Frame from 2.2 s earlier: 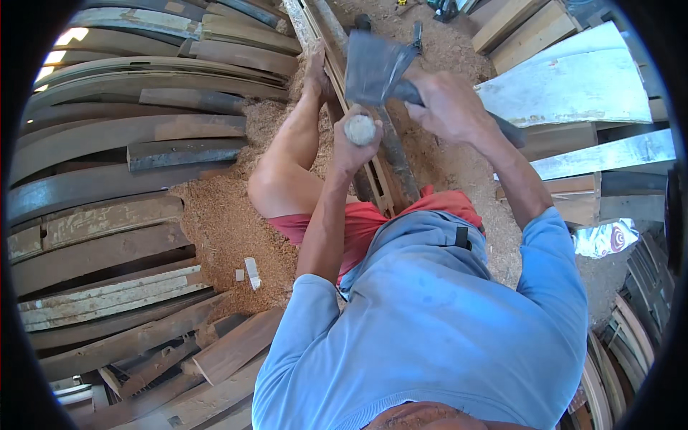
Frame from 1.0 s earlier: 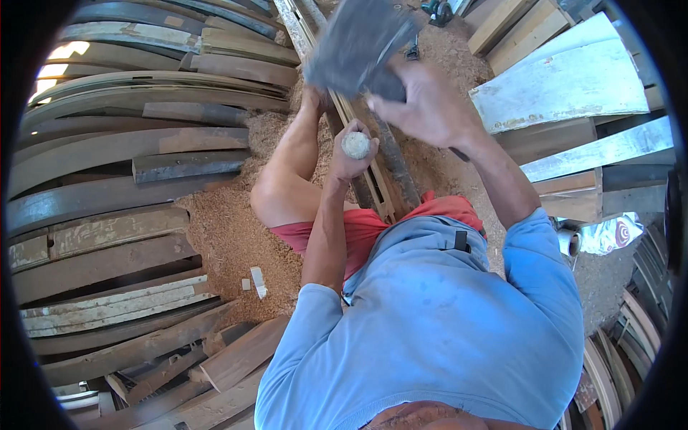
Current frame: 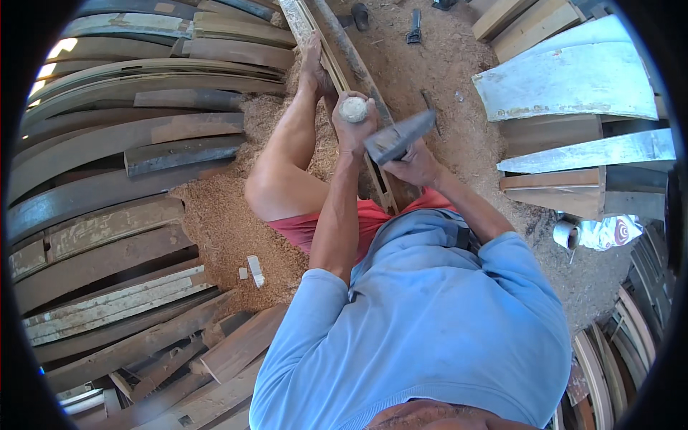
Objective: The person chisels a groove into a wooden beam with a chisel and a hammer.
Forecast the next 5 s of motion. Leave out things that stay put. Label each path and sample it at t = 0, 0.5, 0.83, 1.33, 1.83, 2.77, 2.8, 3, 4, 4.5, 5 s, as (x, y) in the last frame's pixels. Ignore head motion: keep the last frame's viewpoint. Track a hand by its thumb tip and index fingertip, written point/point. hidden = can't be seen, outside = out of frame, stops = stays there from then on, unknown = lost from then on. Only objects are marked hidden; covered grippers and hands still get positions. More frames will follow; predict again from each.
chisel with a pale round handle end: (354, 110) (349, 94) (369, 96) (372, 97) (380, 105) (355, 128) (355, 128) (356, 145) (386, 112) (357, 130) (344, 131)
dark hatchet-style hammer: (400, 143) (427, 144) (572, 109) (573, 88) (466, 75) (477, 38) (438, 48) (375, 119) (466, 85) (403, 98) (398, 63)
left hand: (368, 104)/(363, 103) (378, 86)/(365, 84) (393, 96)/(382, 94) (394, 96)/(384, 96) (401, 106)/(392, 102) (378, 125)/(371, 124) (378, 125)/(371, 124) (377, 132)/(372, 129) (401, 114)/(394, 111) (381, 122)/(374, 124) (370, 124)/(366, 127)
right hand: (382, 161)/(379, 143) (400, 161)/(408, 148) (493, 108)/(508, 85) (504, 86)/(518, 69) (429, 110)/(444, 91) (392, 71)/(407, 47) (391, 94)/(401, 69) (396, 135)/(396, 114) (443, 110)/(452, 100) (409, 111)/(414, 91) (390, 104)/(396, 84)

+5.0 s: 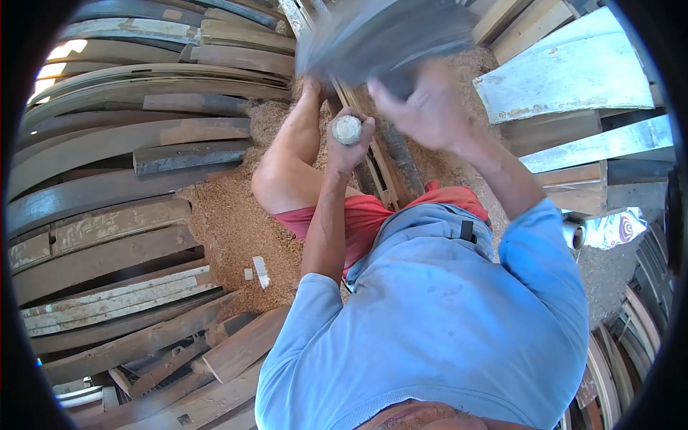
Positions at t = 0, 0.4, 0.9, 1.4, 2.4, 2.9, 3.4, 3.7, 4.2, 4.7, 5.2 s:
chisel with a pale round handle end: (346, 130) (351, 123) (369, 113) (362, 136) (375, 144) (350, 153) (340, 123) (353, 135) (340, 120) (353, 147) (357, 148)
dark hatchet-style hammer: (392, 59) (393, 77) (564, 69) (485, 46) (385, 109) (376, 122) (408, 82) (466, 55) (398, 57) (378, 120) (381, 126)
left hand: (370, 123)/(367, 125) (378, 118)/(371, 115) (390, 109)/(385, 110) (384, 131)/(379, 130) (391, 139)/(387, 137) (371, 142)/(369, 136) (363, 110)/(360, 104) (374, 125)/(372, 118) (363, 116)/(359, 111) (372, 134)/(368, 126) (373, 133)/(370, 120)
right hand: (387, 96)/(392, 79) (394, 120)/(400, 97) (485, 72)/(493, 60) (421, 77)/(432, 65) (399, 145)/(402, 122) (392, 134)/(393, 115) (400, 133)/(404, 108) (404, 91)/(415, 77) (376, 100)/(381, 76) (397, 136)/(399, 118) (399, 145)/(399, 125)

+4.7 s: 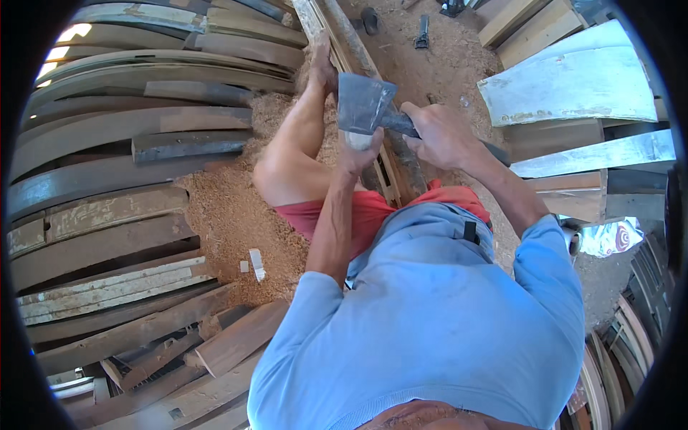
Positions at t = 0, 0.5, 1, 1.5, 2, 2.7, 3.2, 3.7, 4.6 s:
chisel with a pale round handle end: (359, 141) (362, 143) (331, 98) (370, 122) (352, 137) (349, 104) (351, 109) (378, 115) (367, 143)
dark hatchet-style hammer: (387, 115) (390, 121) (465, 62) (394, 101) (374, 119) (511, 85) (578, 99) (594, 96) (427, 72)
left hand: (378, 129)/(374, 121) (379, 128)/(377, 115) (358, 85)/(353, 81) (386, 108)/(384, 102) (372, 123)/(368, 110) (373, 103)/(370, 98) (374, 103)/(370, 98) (398, 114)/(395, 108) (387, 131)/(386, 125)
right hand: (406, 132)/(408, 114) (407, 141)/(408, 122) (433, 104)/(440, 82) (413, 111)/(418, 95) (399, 132)/(401, 115) (465, 124)/(476, 106) (521, 104)/(533, 83) (526, 92)/(538, 77) (425, 113)/(430, 94)

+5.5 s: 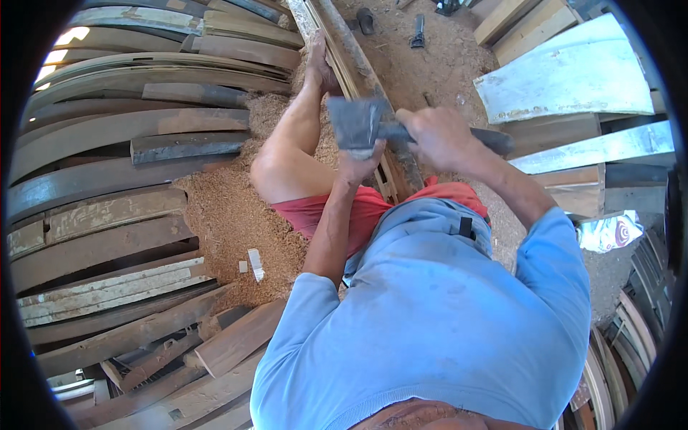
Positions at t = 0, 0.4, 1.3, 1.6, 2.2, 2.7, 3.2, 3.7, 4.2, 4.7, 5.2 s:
chisel with a pale round handle end: (362, 153) (356, 109) (379, 131) (367, 137) (366, 159) (359, 132) (390, 142) (366, 154) (365, 143) (365, 129) (392, 136)
dark hatchet-style hammer: (383, 128) (407, 92) (418, 113) (440, 85) (395, 132) (504, 87) (422, 123) (399, 130) (502, 75) (547, 83) (425, 116)
left hand: (381, 138)/(378, 129) (379, 104)/(377, 101) (400, 122)/(399, 117) (389, 134)/(390, 130) (380, 139)/(379, 132) (386, 123)/(384, 118) (407, 124)/(406, 120) (387, 139)/(388, 134) (385, 132)/(383, 129) (387, 120)/(385, 119) (407, 128)/(406, 126)
right hand: (407, 137)/(406, 117) (405, 141)/(414, 122) (433, 131)/(438, 113) (419, 119)/(422, 100) (420, 152)/(418, 131) (456, 114)/(465, 93) (433, 131)/(438, 113) (417, 141)/(414, 122) (455, 100)/(464, 86) (497, 88)/(505, 70) (437, 127)/(441, 109)

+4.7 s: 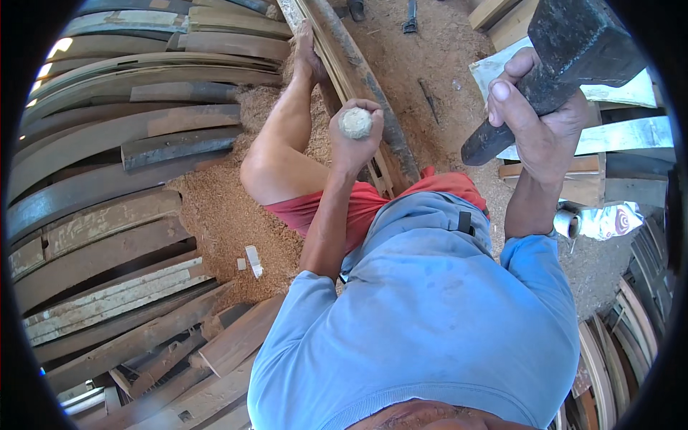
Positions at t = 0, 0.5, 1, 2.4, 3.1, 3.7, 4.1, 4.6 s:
chisel with a pale round handle end: (356, 124) (384, 130) (366, 146) (356, 146) (373, 108) (374, 132) (357, 132) (381, 119)
dark hatchet-style hammer: (554, 81) (418, 110) (410, 106) (451, 94) (572, 95) (490, 74) (413, 95) (468, 74)
left hand: (379, 114)/(376, 112) (400, 121)/(399, 118) (388, 135)/(388, 132) (382, 135)/(379, 131) (398, 105)/(394, 105) (398, 130)/(396, 125) (386, 125)/(383, 124) (401, 120)/(400, 116)
right hand: (497, 84)/(506, 65) (431, 121)/(436, 102) (425, 126)/(425, 110) (425, 136)/(429, 113) (520, 91)/(532, 76) (431, 103)/(438, 76) (407, 135)/(407, 104) (440, 110)/(449, 92)

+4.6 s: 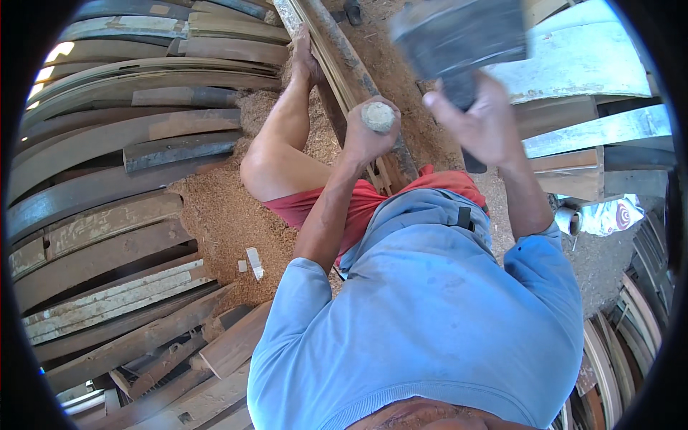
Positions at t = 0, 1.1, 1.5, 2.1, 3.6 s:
chisel with a pale round handle end: (377, 117) (359, 130) (364, 138) (372, 161) (348, 146)
dark hatchet-style hammer: (458, 67) (474, 56) (388, 117) (389, 101) (479, 57)
left hand: (397, 118)/(395, 113) (382, 121)/(381, 120) (385, 123)/(384, 120) (390, 145)/(389, 142) (371, 131)/(370, 128)
right hand: (432, 103)/(441, 86) (429, 90)/(436, 67) (405, 115)/(407, 93) (401, 129)/(400, 103) (433, 90)/(442, 79)

